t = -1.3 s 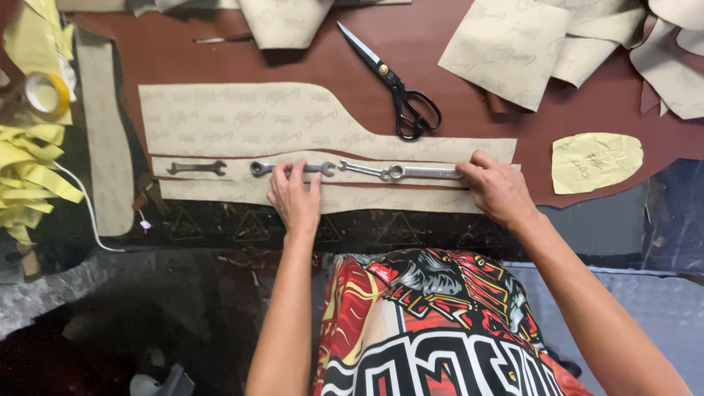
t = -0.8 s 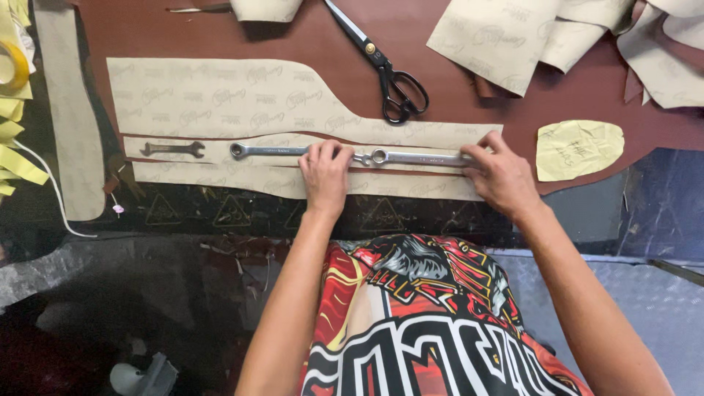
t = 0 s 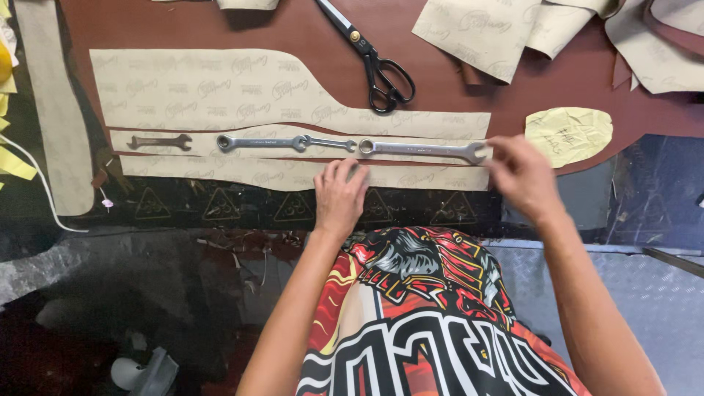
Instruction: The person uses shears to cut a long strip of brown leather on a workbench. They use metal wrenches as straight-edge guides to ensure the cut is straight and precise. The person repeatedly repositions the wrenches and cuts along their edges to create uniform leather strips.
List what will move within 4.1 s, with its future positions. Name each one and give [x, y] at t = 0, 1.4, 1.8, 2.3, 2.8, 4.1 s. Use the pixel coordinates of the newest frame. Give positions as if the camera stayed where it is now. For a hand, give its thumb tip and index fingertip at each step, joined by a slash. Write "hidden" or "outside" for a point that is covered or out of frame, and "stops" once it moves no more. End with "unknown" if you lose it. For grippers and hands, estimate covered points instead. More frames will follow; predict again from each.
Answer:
black-handled shears: [366, 52] [366, 52] [366, 52] [366, 52] [370, 45] [555, 179]
long narrow beige leather strip: [303, 174] [276, 190] [279, 189] [328, 193] stops
left hand: [364, 186]/[366, 170] [207, 177]/[186, 164] [337, 176]/[335, 164] [437, 170]/[438, 162] [410, 222]/[406, 214] [453, 159]/[429, 152]
right hand: [487, 165]/[489, 143] [436, 213]/[446, 188] [477, 203]/[483, 191] [552, 157]/[543, 148] [391, 95]/[392, 71] [612, 190]/[588, 193]

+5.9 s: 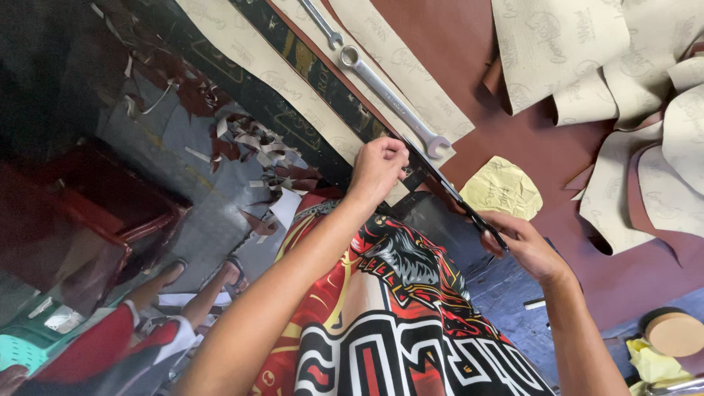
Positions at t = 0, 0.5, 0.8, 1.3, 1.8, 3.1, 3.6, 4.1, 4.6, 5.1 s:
black-handled shears: [455, 196] [453, 193] [448, 187] [443, 183] [436, 175] [405, 142] [389, 124] [372, 109] [353, 83] [338, 70]
thin brown leather offcut: [398, 141] [400, 142] [398, 140] [392, 134] [387, 130] [366, 127] [358, 121] [345, 116] [329, 91] [324, 94]
left hand: [406, 152]/[406, 155] [410, 149]/[408, 153] [409, 152]/[408, 154] [405, 143]/[403, 147] [401, 145]/[400, 151] [377, 162]/[375, 167] [370, 172]/[366, 176] [360, 178]/[357, 183] [349, 179]/[344, 179] [335, 192]/[331, 189]
right hand: [483, 234]/[468, 219] [481, 232]/[468, 215] [477, 226]/[464, 209] [475, 222]/[461, 206] [467, 213]/[453, 197] [438, 179]/[424, 168] [425, 162]/[412, 152] [411, 145]/[397, 138] [392, 119]/[382, 112] [374, 109]/[365, 102]

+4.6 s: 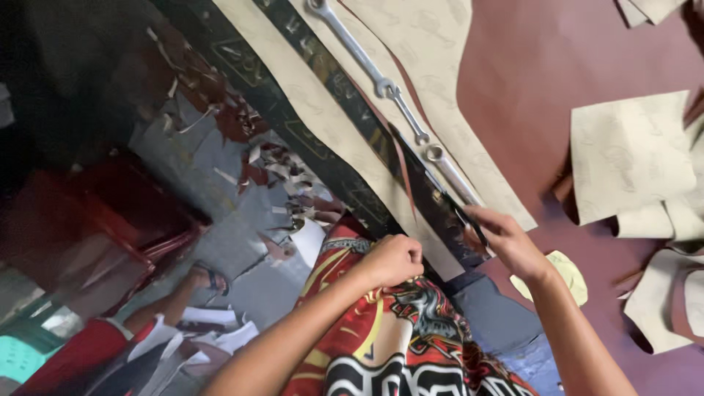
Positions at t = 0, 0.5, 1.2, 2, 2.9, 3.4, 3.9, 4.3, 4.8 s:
black-handled shears: [443, 192] [437, 186] [414, 159] [403, 145] [383, 122] [457, 154] [520, 305] [469, 326] [438, 319]
thin brown leather offcut: [406, 181] [400, 183] [386, 168] [368, 158] [351, 148] [186, 152] hidden hidden hidden
left hand: [419, 267]/[413, 264] [404, 277]/[399, 272] [385, 262]/[389, 258] [362, 119]/[360, 128] [348, 131]/[346, 139] [185, 158]/[177, 164] [451, 206]/[468, 204] [488, 236]/[503, 238] [488, 255]/[513, 266]
right hand: [470, 222]/[456, 209] [457, 214]/[444, 201] [437, 188]/[426, 175] [423, 175]/[411, 165] [405, 149]/[396, 140] [473, 198]/[460, 187] [499, 351]/[489, 324] [447, 366]/[441, 344] [420, 353]/[409, 326]

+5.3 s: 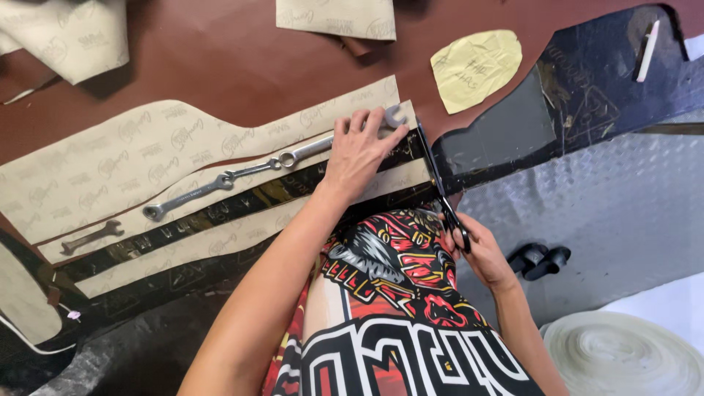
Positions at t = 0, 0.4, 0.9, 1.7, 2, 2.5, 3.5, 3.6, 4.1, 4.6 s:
black-handled shears: [441, 192] [438, 186] [437, 177] [486, 120] [492, 83] [484, 71] [441, 87] [439, 88] [424, 94] [402, 106]
left hand: [382, 143]/[405, 126] [384, 147]/[404, 124] [378, 142]/[404, 115] [378, 165]/[381, 132] [394, 166]/[383, 132] [393, 161]/[381, 134] [396, 166]/[381, 139] [396, 165]/[381, 139] [392, 166]/[377, 140] [391, 167]/[375, 142]
right hand: [455, 231]/[440, 217] [451, 224]/[437, 211] [448, 215]/[436, 203] [538, 145]/[516, 142] [560, 72]/[522, 77] [550, 51]/[513, 59] [502, 72]/[477, 77] [498, 71]/[474, 77] [474, 82]/[456, 88] [448, 95]/[428, 100]

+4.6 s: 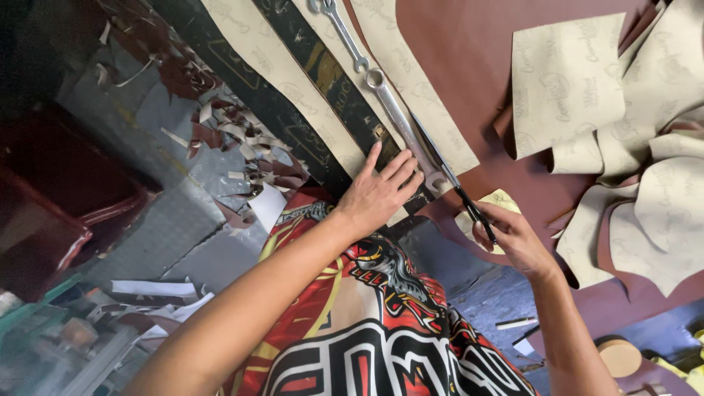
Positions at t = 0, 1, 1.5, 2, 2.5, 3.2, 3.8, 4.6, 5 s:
black-handled shears: [455, 185] [443, 163] [434, 150] [423, 137] [404, 117] [391, 108] [376, 89] [376, 44] [370, 17]
left hand: [398, 196]/[418, 173] [379, 109]/[346, 61] [381, 117]/[346, 66] [379, 119]/[337, 54] [375, 118]/[336, 49] [324, 40]/outside [317, 28]/outside stops
right hand: [479, 225]/[466, 206] [465, 199]/[452, 187] [454, 188]/[444, 173] [442, 171]/[432, 159] [419, 152]/[410, 141] [406, 146]/[399, 141] [387, 118]/[380, 117] [395, 80]/[386, 74] [396, 51]/[387, 52]

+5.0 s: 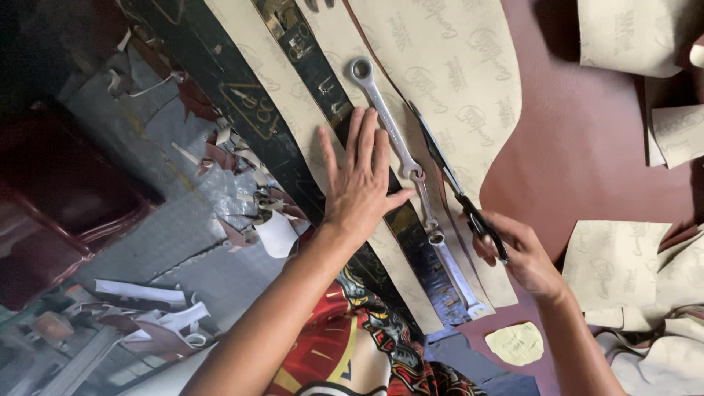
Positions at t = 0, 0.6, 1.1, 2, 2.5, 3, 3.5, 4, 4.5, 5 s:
black-handled shears: [459, 192] [457, 179] [447, 163] [416, 133] [408, 125] [411, 130] [418, 118] [387, 95] [377, 69] [360, 37]
left hand: [412, 196]/[378, 130] [410, 198]/[377, 135] [350, 90]/[319, 39] [345, 89]/[316, 35] [346, 88]/[315, 27] [343, 85]/[307, 10] [317, 24]/outside [317, 25]/outside [315, 21]/outside [312, 21]/outside
right hand: [485, 243]/[469, 225] [483, 220]/[468, 202] [474, 209]/[459, 189] [435, 180]/[424, 164] [423, 165]/[413, 149] [427, 169]/[416, 157] [445, 165]/[429, 147] [401, 140]/[392, 127] [391, 116]/[385, 104] [371, 84]/[366, 75]

